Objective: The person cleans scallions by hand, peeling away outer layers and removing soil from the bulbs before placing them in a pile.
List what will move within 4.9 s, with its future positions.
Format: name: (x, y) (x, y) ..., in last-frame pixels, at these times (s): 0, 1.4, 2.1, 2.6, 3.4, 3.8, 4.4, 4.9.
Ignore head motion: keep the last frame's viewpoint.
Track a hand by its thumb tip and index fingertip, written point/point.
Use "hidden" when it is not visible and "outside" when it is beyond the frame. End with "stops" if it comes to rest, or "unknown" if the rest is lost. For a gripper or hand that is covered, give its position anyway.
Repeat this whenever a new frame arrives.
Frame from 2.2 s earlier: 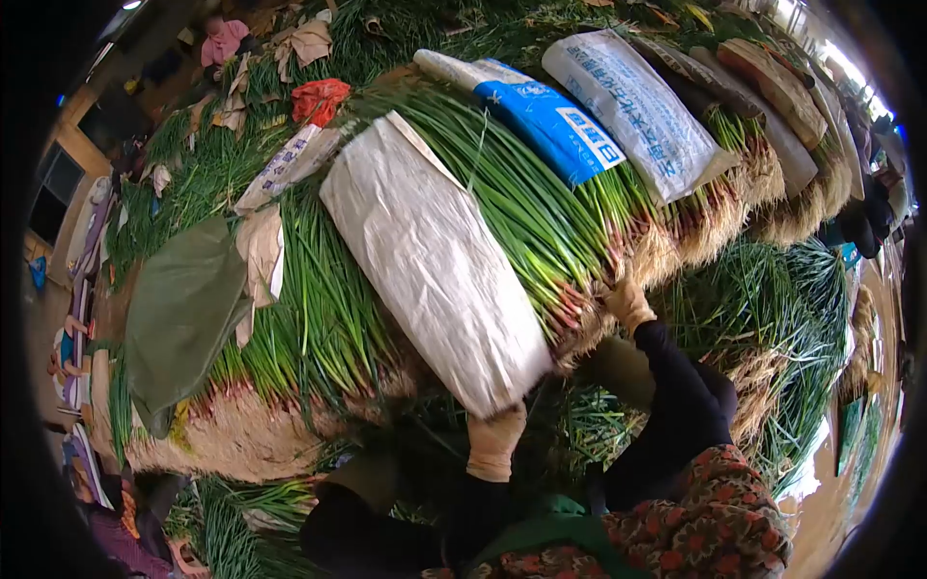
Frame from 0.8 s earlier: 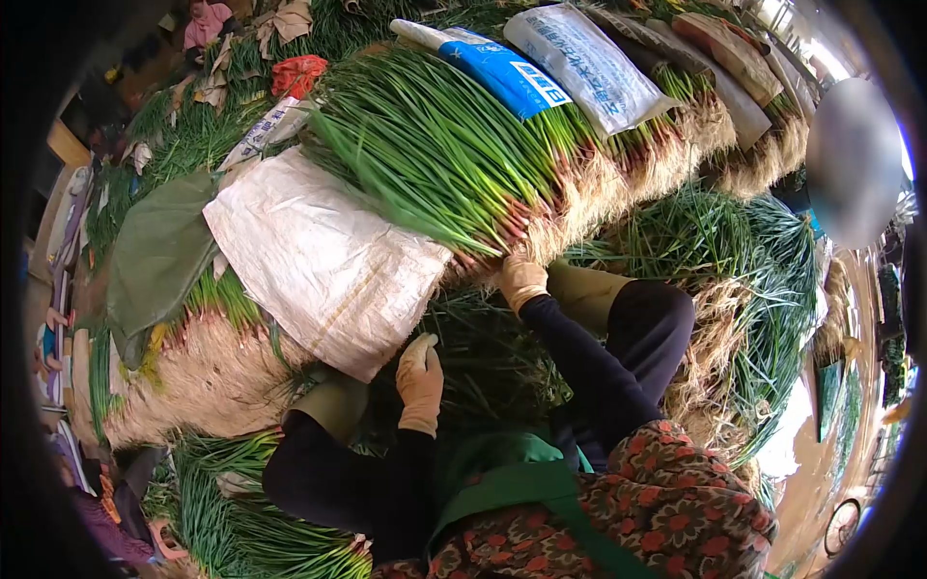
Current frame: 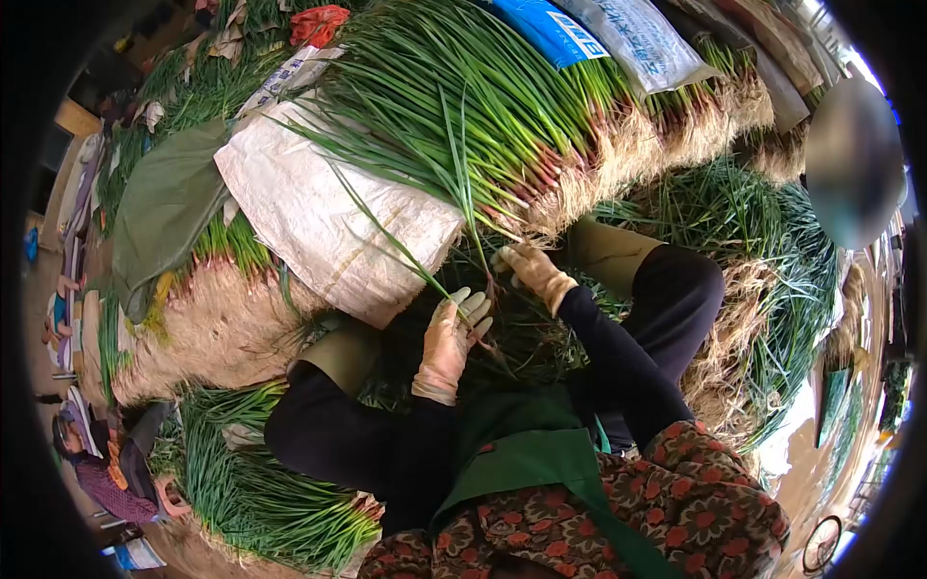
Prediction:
bunch of scallions: (423, 272) (421, 267) (391, 270) (384, 278) (400, 273) (397, 276) (412, 271) (392, 266)
left hand: (450, 301)/(467, 292) (450, 303)/(463, 293) (424, 308)/(442, 297) (420, 304)/(431, 288) (439, 309)/(443, 306) (437, 311)/(442, 309) (448, 316)/(453, 311) (435, 304)/(448, 289)
right hand: (504, 252)/(497, 260) (485, 297)/(494, 293) (509, 246)/(515, 238) (483, 243)/(493, 235) (472, 295)/(469, 308) (479, 310)/(474, 306) (452, 280)/(444, 287) (521, 207)/(531, 194)

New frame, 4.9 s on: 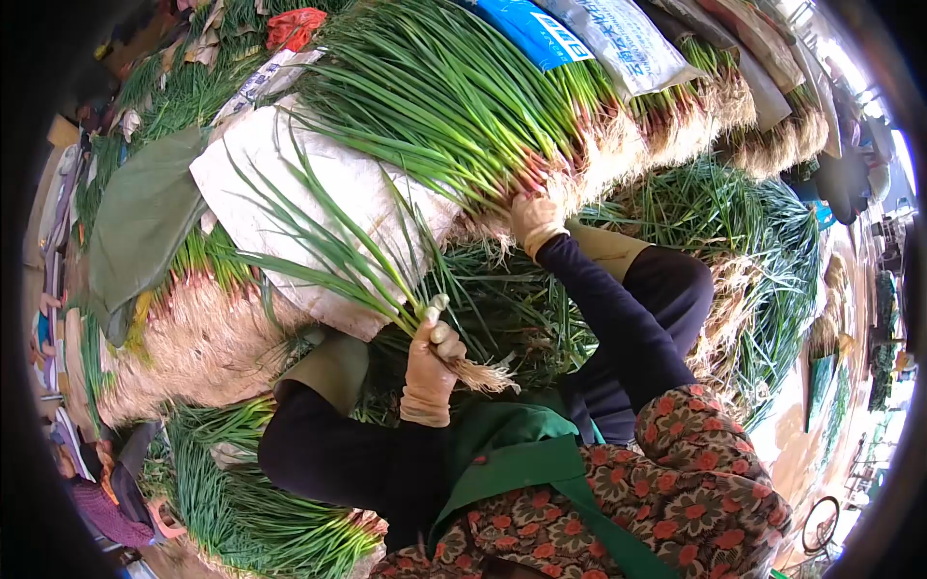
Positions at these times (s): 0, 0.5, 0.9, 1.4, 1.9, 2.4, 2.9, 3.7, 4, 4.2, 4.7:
bunch of scallions: (380, 279) (397, 286) (400, 283) (360, 287) (374, 277) (375, 275) (382, 284) (383, 276) (380, 273) (368, 275) (343, 273)
single scallion: hidden hidden hidden (431, 220) (437, 207) (444, 231) (405, 237) hidden hidden hidden hidden
left hand: (426, 317)/(438, 300) (454, 320)/(456, 317) (443, 323)/(450, 318) (402, 318)/(413, 322) (427, 312)/(441, 304) (426, 313)/(440, 305) (442, 324)/(447, 309) (442, 324)/(445, 327) (446, 326)/(442, 323) (430, 321)/(427, 319) (409, 316)/(419, 319)
right hand: (508, 213)/(518, 199) (469, 309)/(469, 300) (458, 273)/(454, 285) (468, 253)/(467, 241) (479, 228)/(490, 219) (744, 251)/(751, 251) (458, 284)/(454, 273) (436, 288)/(438, 287) (429, 287)/(428, 289) (428, 289)/(430, 289) (475, 185)/(486, 185)

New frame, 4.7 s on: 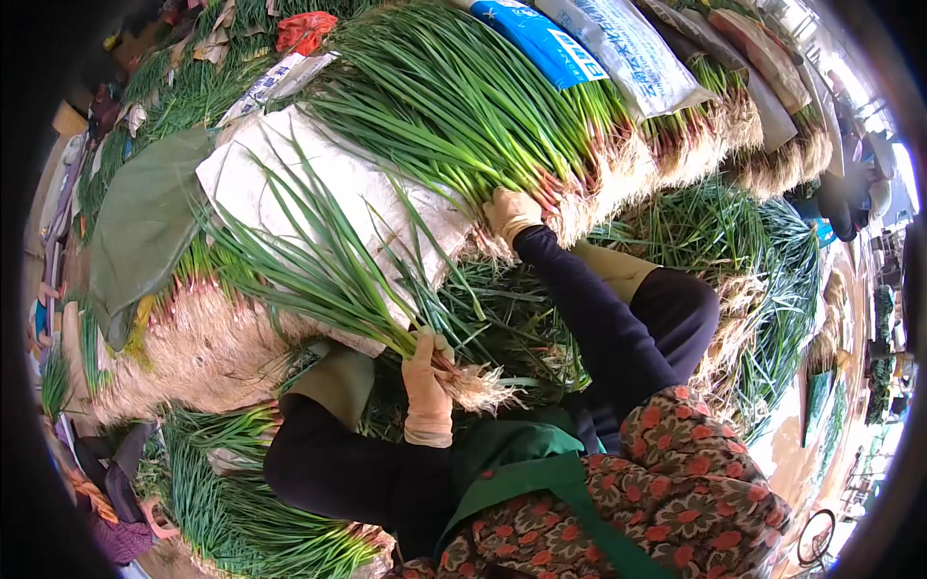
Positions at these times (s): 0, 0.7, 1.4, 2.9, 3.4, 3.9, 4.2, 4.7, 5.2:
bunch of scallions: (355, 289) (386, 298) (353, 301) (294, 333) (333, 313) (342, 304) (337, 314) (367, 303) (376, 305)
thin scallion: hidden hidden hidden (428, 204) (534, 182) hidden hidden hidden hidden
left hand: (422, 336)/(432, 338) (446, 343)/(461, 346) (417, 330)/(430, 323) (348, 360)/(355, 356) (391, 351)/(402, 338) (389, 348)/(402, 335) (396, 350)/(409, 336) (434, 345)/(440, 342) (442, 351)/(443, 349)
right hand: (488, 203)/(500, 204) (467, 335)/(471, 338) (457, 303)/(456, 294) (467, 269)/(461, 261) (602, 219)/(597, 218) (719, 240)/(711, 230) (478, 238)/(486, 222) (470, 321)/(461, 320) (446, 295)/(452, 295)

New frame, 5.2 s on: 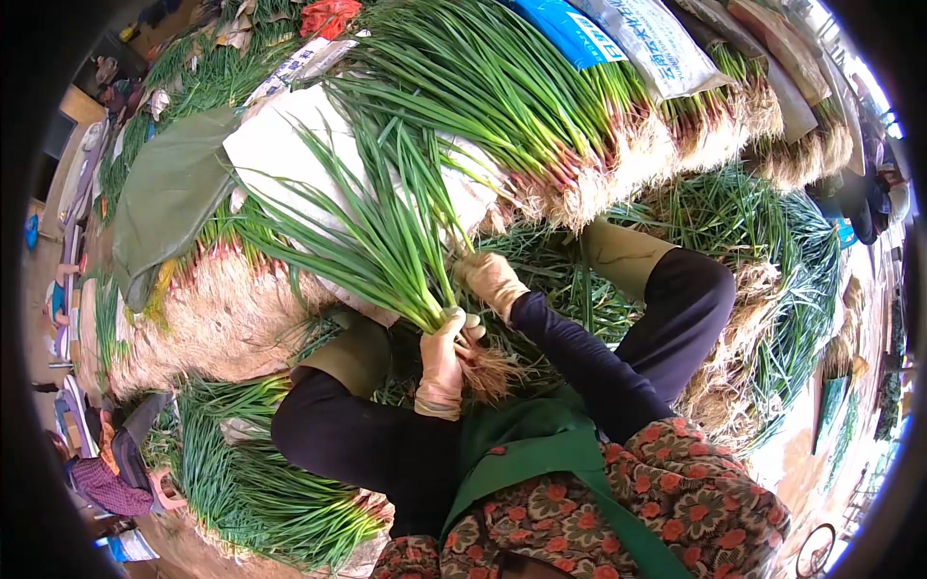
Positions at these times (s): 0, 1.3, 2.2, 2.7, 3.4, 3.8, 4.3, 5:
bunch of scallions: (394, 266) (371, 277) (379, 270) (318, 286) (356, 266) (379, 267) (390, 268) (379, 263)
left hand: (456, 314)/(458, 313) (427, 302)/(438, 294) (441, 307)/(450, 297) (369, 312)/(388, 301) (419, 303)/(432, 296) (444, 302)/(460, 291) (452, 308)/(463, 299) (433, 303)/(450, 286)
right hand: (464, 262)/(470, 263) (470, 300)/(470, 296) (444, 261)/(447, 286) (500, 283)/(494, 282) (546, 202)/(544, 182) (488, 301)/(487, 292) (462, 286)/(467, 282) (529, 214)/(533, 196)

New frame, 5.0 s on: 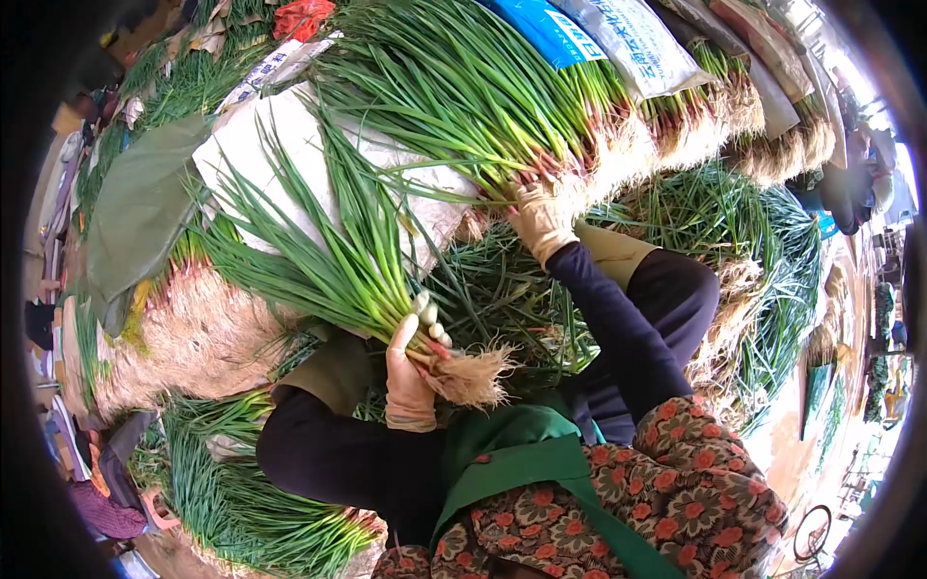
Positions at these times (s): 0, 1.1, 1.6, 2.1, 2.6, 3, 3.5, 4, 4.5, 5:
bunch of scallions: (353, 281) (350, 272) (337, 281) (325, 274) (334, 275) (358, 269) (360, 273) (364, 275) (333, 269) (358, 267)
thin scallion: hidden hidden (452, 229) (757, 208) hidden hidden hidden hidden hidden hidden
left hand: (411, 320)/(428, 301) (422, 318)/(441, 314) (400, 331)/(419, 311) (389, 319)/(395, 309) (406, 318)/(421, 297) (437, 316)/(454, 306) (424, 322)/(439, 327) (436, 317)/(453, 321) (390, 318)/(409, 295) (424, 309)/(439, 292)
right hand: (507, 220)/(510, 201) (436, 289)/(439, 286) (479, 261)/(471, 258) (745, 239)/(748, 223) (454, 194)/(471, 189) (421, 258)/(427, 248) (467, 238)/(465, 247) (443, 277)/(442, 282) (488, 311)/(483, 305) (468, 338)/(463, 330)

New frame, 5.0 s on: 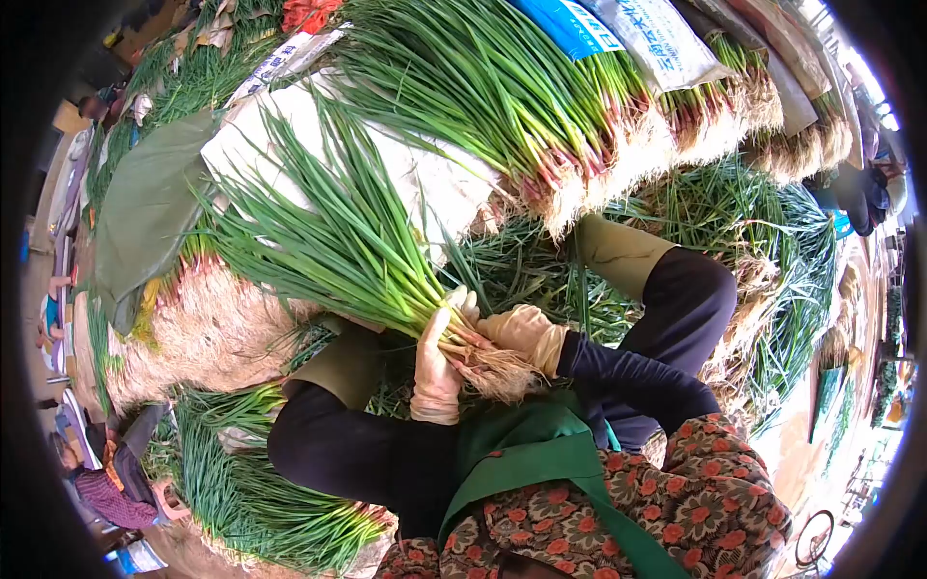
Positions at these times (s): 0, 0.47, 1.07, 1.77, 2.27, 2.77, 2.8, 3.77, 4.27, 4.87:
bunch of scallions: (371, 263) (365, 261) (373, 269) (356, 255) (354, 252) (371, 260) (370, 262) (373, 263) (384, 264) (388, 264)
left hand: (437, 307)/(453, 290) (415, 322)/(441, 311) (441, 318)/(455, 304) (414, 314)/(435, 302) (420, 309)/(443, 289) (440, 311)/(457, 303) (440, 313)/(456, 305) (442, 315)/(468, 294) (449, 320)/(473, 301) (430, 324)/(458, 307)
right hand: (483, 336)/(477, 327) (439, 295)/(437, 300) (449, 168)/(441, 164) (484, 210)/(487, 200) (512, 223)/(514, 205) (449, 273)/(447, 272) (449, 273)/(447, 273) (494, 311)/(500, 304) (459, 260)/(463, 257) (458, 281)/(455, 285)

